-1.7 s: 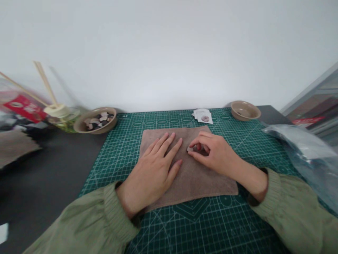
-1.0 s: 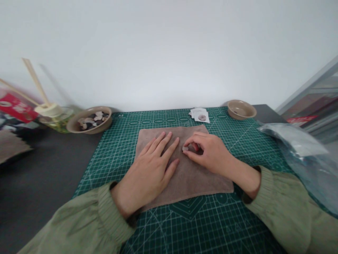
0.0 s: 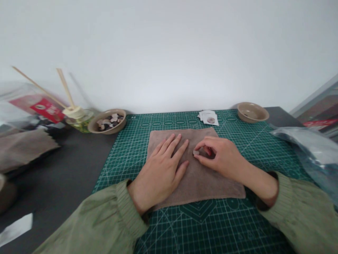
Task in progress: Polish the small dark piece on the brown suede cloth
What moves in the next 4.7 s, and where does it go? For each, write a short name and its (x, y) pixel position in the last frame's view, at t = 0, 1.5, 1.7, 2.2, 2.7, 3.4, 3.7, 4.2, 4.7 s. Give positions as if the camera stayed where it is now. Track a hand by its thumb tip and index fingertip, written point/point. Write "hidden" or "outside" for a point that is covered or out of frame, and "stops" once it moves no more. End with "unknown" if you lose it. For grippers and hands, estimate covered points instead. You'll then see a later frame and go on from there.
left hand: (187, 163)/(188, 142) (187, 163)/(190, 143) (186, 163)/(189, 142) (194, 162)/(194, 143) (189, 158)/(189, 148) (190, 159)/(195, 150) (190, 160)/(195, 153) stops
right hand: (195, 155)/(195, 153) (196, 154)/(195, 150) (196, 155)/(195, 152) (196, 156)/(195, 148) (197, 159)/(195, 148) (199, 161)/(199, 151) (200, 163)/(200, 146) (201, 163)/(199, 151) (207, 160)/(204, 149)

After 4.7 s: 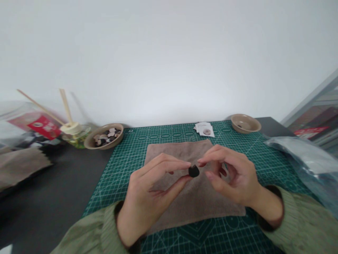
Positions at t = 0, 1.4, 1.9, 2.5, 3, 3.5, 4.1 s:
left hand: (188, 176)/(193, 170) (191, 179)/(198, 168) (191, 180)/(194, 171) (189, 179)/(195, 168) (186, 174)/(190, 165) (189, 181)/(194, 162) (189, 173)/(191, 169)
right hand: (205, 176)/(201, 165) (196, 177)/(193, 174) (197, 172)/(189, 170) (192, 176)/(186, 172) (195, 163)/(192, 165) (201, 155)/(198, 158) (200, 156)/(197, 158)

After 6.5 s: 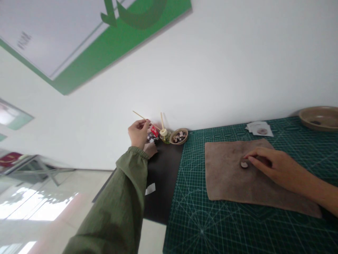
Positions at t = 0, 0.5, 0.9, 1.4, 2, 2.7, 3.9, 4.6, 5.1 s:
small dark piece with a pale face: (244, 165) (245, 164) (245, 162) (246, 157) (246, 159) (246, 158) (246, 158) (246, 160) (243, 159)
thin wooden stick: (146, 121) (142, 115) (191, 127) (211, 135) (211, 137) (211, 137) (211, 138) (209, 143) (211, 143)
left hand: (149, 121)/(146, 119) (145, 115)/(145, 117) (190, 128)/(188, 126) (209, 137)/(208, 136) (212, 139)/(211, 138) (213, 139)/(211, 138) (214, 142)/(211, 140) (216, 148)/(216, 148) (216, 148)/(218, 148)

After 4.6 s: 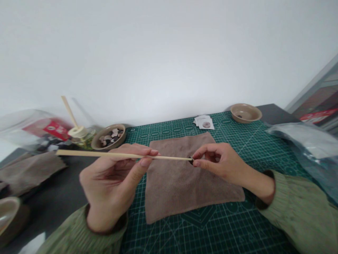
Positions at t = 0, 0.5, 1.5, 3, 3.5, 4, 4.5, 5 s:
thin wooden stick: (127, 156) (130, 155) (142, 151) (99, 136) outside (18, 111) (47, 125) (47, 126)
left hand: (151, 158)/(149, 158) (152, 156)/(152, 157) (156, 155)/(156, 154) (114, 139)/(109, 136) outside (24, 114)/(28, 114) (52, 121)/(47, 115) (37, 119)/(2, 103)
right hand: (191, 164)/(192, 161) (191, 163)/(192, 161) (196, 159)/(193, 156) (200, 162)/(192, 154) (200, 154)/(197, 147) (200, 155)/(197, 148) (200, 154)/(197, 149) (197, 156)/(197, 152)

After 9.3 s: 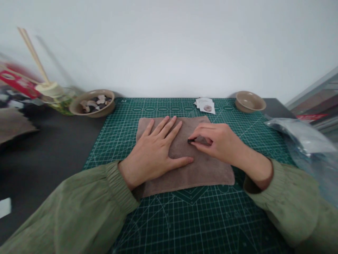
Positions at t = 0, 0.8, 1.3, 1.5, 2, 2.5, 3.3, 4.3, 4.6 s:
small dark piece with a pale face: (191, 141) (189, 141) (183, 141) (186, 141) (190, 142) (189, 143) stops

